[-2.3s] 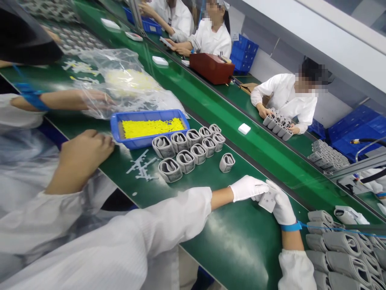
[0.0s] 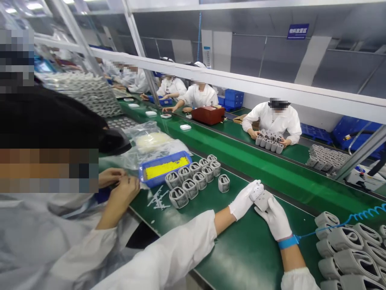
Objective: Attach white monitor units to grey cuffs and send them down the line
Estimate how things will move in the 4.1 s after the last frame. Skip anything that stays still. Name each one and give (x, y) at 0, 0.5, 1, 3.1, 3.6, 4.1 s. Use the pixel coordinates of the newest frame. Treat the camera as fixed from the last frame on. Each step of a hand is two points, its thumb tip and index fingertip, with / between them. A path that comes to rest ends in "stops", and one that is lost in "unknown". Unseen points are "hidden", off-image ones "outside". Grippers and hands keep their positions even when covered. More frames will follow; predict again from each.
white monitor unit: (256, 192) (256, 193) (258, 194) (260, 202) (261, 192) hidden
grey rolled cuff: (263, 201) (261, 205) (263, 207) (259, 212) (260, 201) (255, 183)
left hand: (257, 185)/(260, 182) (257, 189)/(263, 184) (261, 201)/(264, 185) unknown
right hand: (271, 197)/(265, 191) (266, 198)/(263, 194) (265, 199)/(265, 194) (260, 208)/(262, 195) (263, 196)/(264, 190) (260, 181)/(261, 176)

